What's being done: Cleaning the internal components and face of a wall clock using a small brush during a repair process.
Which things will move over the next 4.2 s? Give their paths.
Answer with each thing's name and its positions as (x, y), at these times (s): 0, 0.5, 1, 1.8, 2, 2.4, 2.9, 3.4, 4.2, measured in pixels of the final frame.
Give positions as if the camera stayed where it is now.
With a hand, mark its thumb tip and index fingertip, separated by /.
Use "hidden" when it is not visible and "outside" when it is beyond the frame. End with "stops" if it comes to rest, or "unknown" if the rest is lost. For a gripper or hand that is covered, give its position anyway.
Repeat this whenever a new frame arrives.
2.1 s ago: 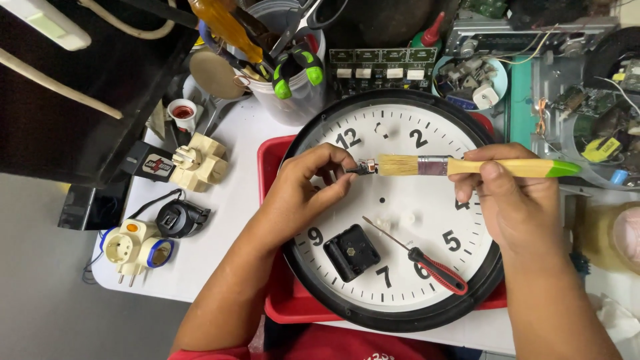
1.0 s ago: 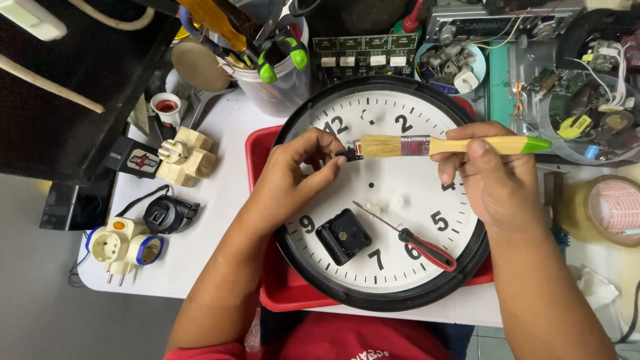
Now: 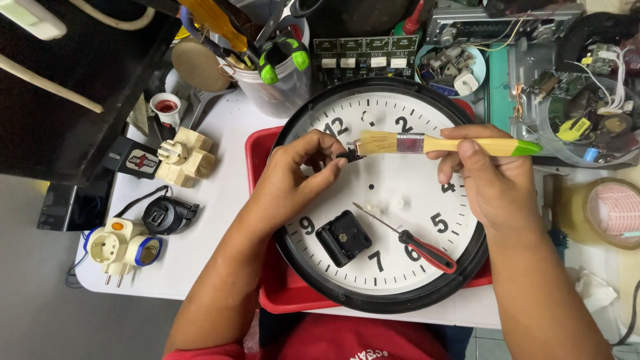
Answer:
wooden paintbrush with green tip: (448, 145) (451, 150) (461, 141) (456, 154) (447, 163) (453, 160) (447, 163) (445, 169) (447, 170)
left hand: (344, 163)/(342, 160) (342, 161)/(342, 160) (340, 159)/(340, 157) (337, 153)/(329, 156) (336, 154)/(330, 158) (335, 152)/(333, 155) (337, 154)/(335, 160) (334, 151)/(328, 157) (338, 157)/(334, 157)
right hand: (465, 146)/(447, 137) (472, 150)/(451, 141) (483, 146)/(462, 140) (482, 152)/(457, 148) (466, 164)/(444, 160) (474, 156)/(450, 156) (467, 160)/(444, 159) (465, 163)/(443, 168) (485, 159)/(447, 167)

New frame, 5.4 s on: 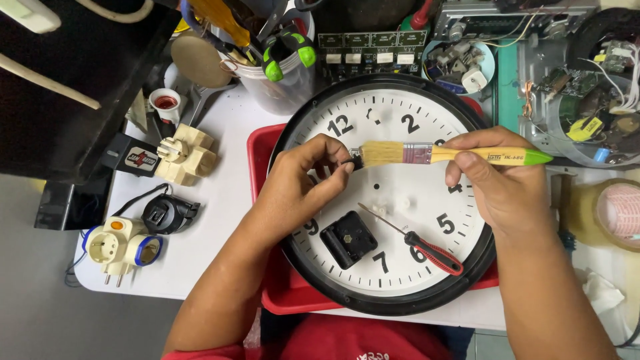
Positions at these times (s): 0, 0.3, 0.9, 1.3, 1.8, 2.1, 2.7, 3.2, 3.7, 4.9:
wooden paintbrush with green tip: (456, 155) (463, 151) (474, 143) (457, 161) (462, 158) (455, 167) (456, 162) (458, 162) (470, 156) (466, 156)
right hand: (463, 156)/(457, 146) (470, 150)/(463, 142) (503, 151)/(486, 144) (499, 155)/(461, 156) (503, 151)/(463, 154) (496, 156)/(458, 158) (490, 154)/(454, 157) (497, 152)/(457, 158) (534, 148)/(474, 150) (521, 148)/(465, 149)

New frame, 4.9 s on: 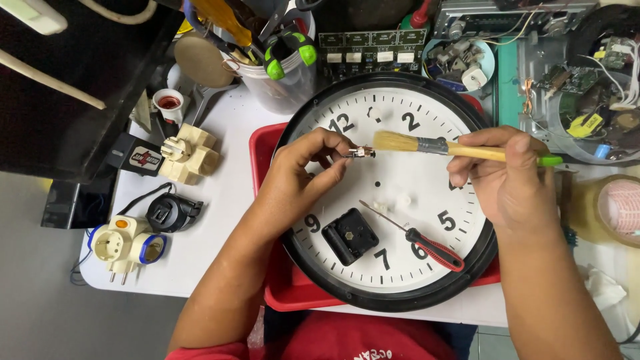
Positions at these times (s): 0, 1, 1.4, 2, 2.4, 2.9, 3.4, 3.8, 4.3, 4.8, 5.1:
left hand: (348, 161)/(348, 158) (346, 158)/(346, 153) (348, 159)/(346, 157) (347, 159)/(350, 140) stops
right hand: (520, 142)/(465, 144) (519, 142)/(466, 144) (511, 141)/(465, 144) (501, 143)/(464, 144) (494, 142)/(470, 130) (478, 150)/(459, 144) (478, 150)/(458, 145) (490, 142)/(470, 139) (489, 140)/(458, 146) (488, 146)/(461, 142) (492, 142)/(463, 143)

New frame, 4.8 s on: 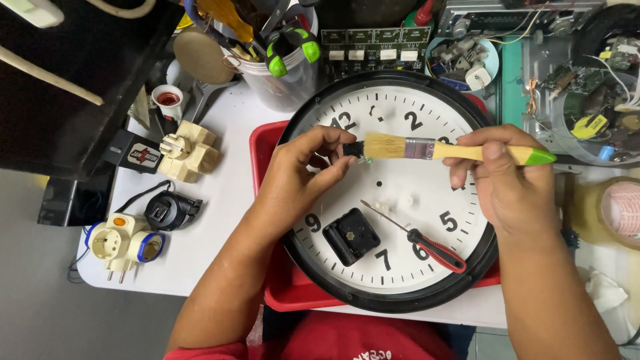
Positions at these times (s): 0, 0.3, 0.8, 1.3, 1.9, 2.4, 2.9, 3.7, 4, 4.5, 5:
wooden paintbrush with green tip: (459, 152) (460, 151) (464, 145) (461, 145) (457, 157) (459, 146) (456, 136) (469, 130) (466, 135) (464, 136) (460, 141)
right hand: (492, 147)/(465, 143) (496, 143)/(466, 143) (503, 139)/(473, 138) (492, 141)/(470, 136) (489, 154)/(466, 154) (491, 142)/(466, 141) (484, 141)/(470, 129) (495, 135)/(488, 131) (497, 135)/(483, 130) (496, 136)/(487, 128) (494, 142)/(480, 135)

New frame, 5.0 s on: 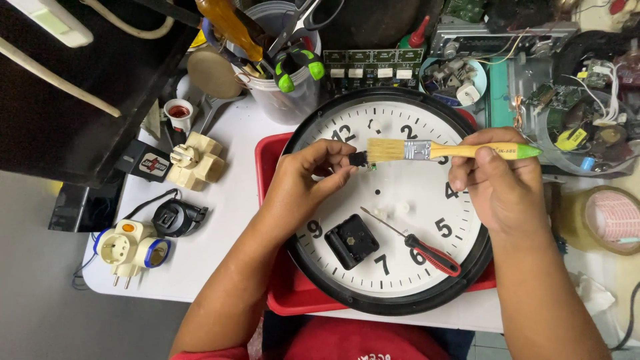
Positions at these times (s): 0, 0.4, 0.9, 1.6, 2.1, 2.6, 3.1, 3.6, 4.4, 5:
wooden paintbrush with green tip: (453, 151) (447, 153) (441, 153) (439, 154) (445, 149) (443, 155) (457, 141) (438, 170) (441, 175) (456, 174)
right hand: (483, 152)/(470, 145) (478, 152)/(465, 141) (471, 152)/(455, 143) (469, 151)/(454, 144) (476, 150)/(461, 141) (474, 155)/(457, 147) (488, 152)/(472, 138) (461, 188)/(451, 171) (464, 190)/(453, 177) (486, 183)/(472, 172)

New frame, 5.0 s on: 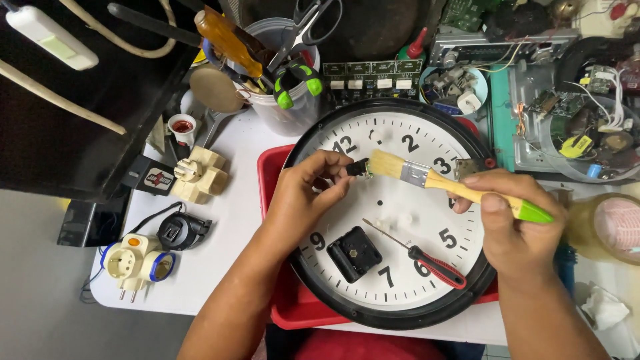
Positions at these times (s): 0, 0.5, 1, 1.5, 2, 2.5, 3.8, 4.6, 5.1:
wooden paintbrush with green tip: (457, 188) (447, 183) (452, 175) (443, 176) (435, 184) (436, 179) (424, 202) stops
right hand: (488, 197)/(473, 185) (469, 198)/(462, 181) (488, 179)/(467, 167) (469, 185)/(455, 169) (460, 194)/(448, 180) (462, 188)/(450, 175) (437, 226)/(437, 206) (435, 213)/(430, 201) (436, 211)/(429, 198)

